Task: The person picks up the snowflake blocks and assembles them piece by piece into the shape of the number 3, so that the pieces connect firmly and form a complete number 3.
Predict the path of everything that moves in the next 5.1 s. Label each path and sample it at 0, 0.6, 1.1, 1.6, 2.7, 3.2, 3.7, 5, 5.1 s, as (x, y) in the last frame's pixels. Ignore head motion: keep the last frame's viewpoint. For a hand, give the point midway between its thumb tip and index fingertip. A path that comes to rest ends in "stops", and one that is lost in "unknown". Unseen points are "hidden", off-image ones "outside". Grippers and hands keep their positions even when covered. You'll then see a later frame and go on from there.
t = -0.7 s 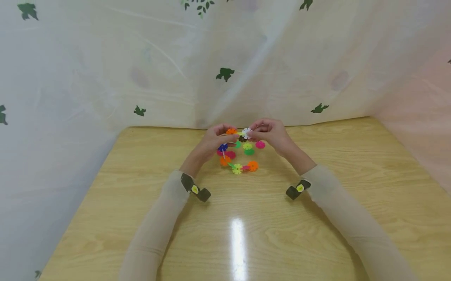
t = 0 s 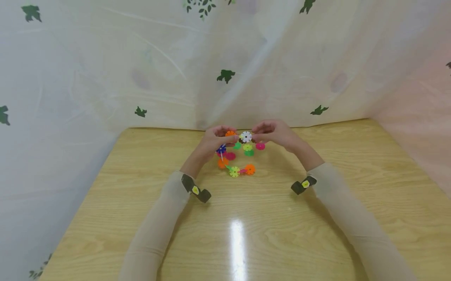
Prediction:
pink snowflake block: (261, 146) (261, 146) (260, 147) (261, 149) (254, 135) (253, 135) stops
right hand: (254, 135) (262, 147) (260, 147) (260, 150) (256, 135) (255, 136) stops

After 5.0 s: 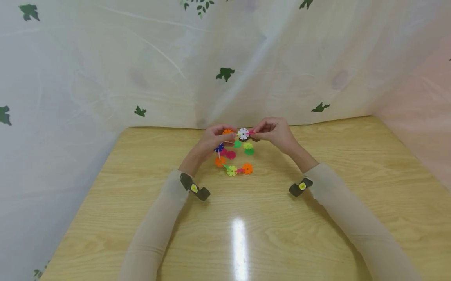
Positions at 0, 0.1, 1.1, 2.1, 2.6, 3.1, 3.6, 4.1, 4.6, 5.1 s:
yellow snowflake block: (248, 146) (248, 146) (248, 146) (248, 146) (250, 148) (255, 139) (253, 133) stops
right hand: (252, 134) (253, 134) (254, 136) (248, 148) (250, 146) (254, 134) stops

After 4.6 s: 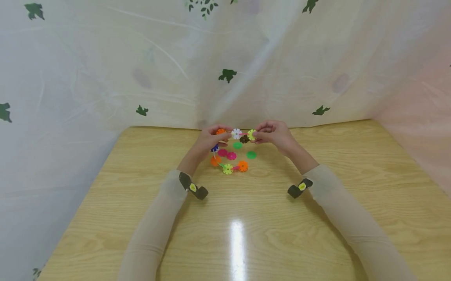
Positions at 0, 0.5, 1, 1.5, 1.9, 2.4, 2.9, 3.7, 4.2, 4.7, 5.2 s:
multicolored snowflake block chain: (215, 148) (216, 148) (215, 148) (215, 148) (215, 148) (214, 145) (229, 127) (219, 131) (220, 128) (224, 124) (225, 124)
white snowflake block: (236, 133) (239, 135) (238, 134) (239, 137) (239, 138) (239, 138) (242, 133) (240, 139) (239, 142) stops
pink snowflake block: (244, 133) (247, 136) (245, 135) (246, 138) (246, 140) (245, 140) (248, 137) (244, 145) (242, 150) stops
yellow snowflake block: (252, 135) (254, 136) (253, 135) (253, 139) (253, 141) (252, 142) (254, 139) (248, 150) (245, 156) (240, 159) (240, 159)
left hand: (233, 133) (234, 134) (234, 133) (234, 135) (234, 136) (228, 121) (234, 132) (237, 140) (237, 142) stops
right hand: (255, 133) (256, 133) (256, 133) (255, 136) (254, 139) (254, 140) (256, 137) (251, 148) (250, 153) (251, 148) (251, 150)

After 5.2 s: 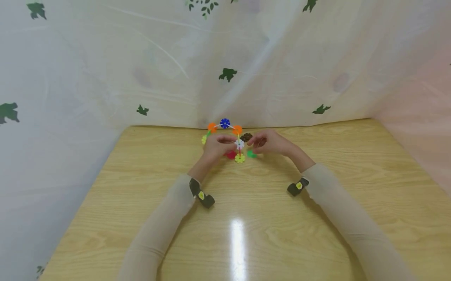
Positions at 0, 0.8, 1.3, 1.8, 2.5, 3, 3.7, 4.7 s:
multicolored snowflake block chain: (225, 123) (226, 124) (225, 124) (226, 124) (230, 122) (232, 123) (234, 124) (238, 125)
white snowflake block: (240, 144) (241, 145) (241, 145) (241, 145) (242, 145) (243, 147) (244, 148) (246, 151)
green snowflake block: (252, 155) (252, 154) (253, 156) (255, 159) (254, 149) (253, 142) (252, 142) (250, 146)
left hand: (238, 143) (239, 145) (239, 145) (239, 145) (240, 145) (241, 146) (242, 148) (244, 150)
right hand: (252, 149) (252, 153) (253, 157) (256, 158) (253, 148) (254, 142) (254, 142) (254, 146)

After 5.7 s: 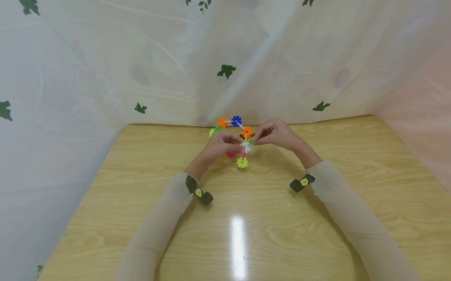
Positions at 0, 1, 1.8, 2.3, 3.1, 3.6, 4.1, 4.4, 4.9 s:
multicolored snowflake block chain: (236, 121) (234, 121) (216, 115) (211, 113) (212, 114) (221, 118) (225, 121) stops
white snowflake block: (246, 147) (245, 146) (229, 139) (224, 137) (225, 138) (232, 142) (236, 146) stops
pink snowflake block: (244, 155) (243, 154) (227, 147) (223, 145) (224, 146) (230, 150) (234, 153) stops
yellow snowflake block: (242, 162) (242, 161) (227, 154) (222, 152) (223, 153) (229, 158) (233, 160) stops
green snowflake block: (249, 143) (247, 143) (236, 142) (226, 133) (227, 135) (237, 142) (240, 142) stops
pink snowflake block: (230, 155) (230, 155) (230, 155) (231, 153) (235, 154) (249, 152) (253, 141) (251, 138) (251, 137)
left hand: (244, 146) (243, 146) (227, 137) (222, 136) (223, 137) (230, 141) (233, 145) stops
right hand: (254, 143) (251, 142) (245, 148) (235, 153) (235, 155) (246, 152) (252, 139) (252, 136) (251, 135)

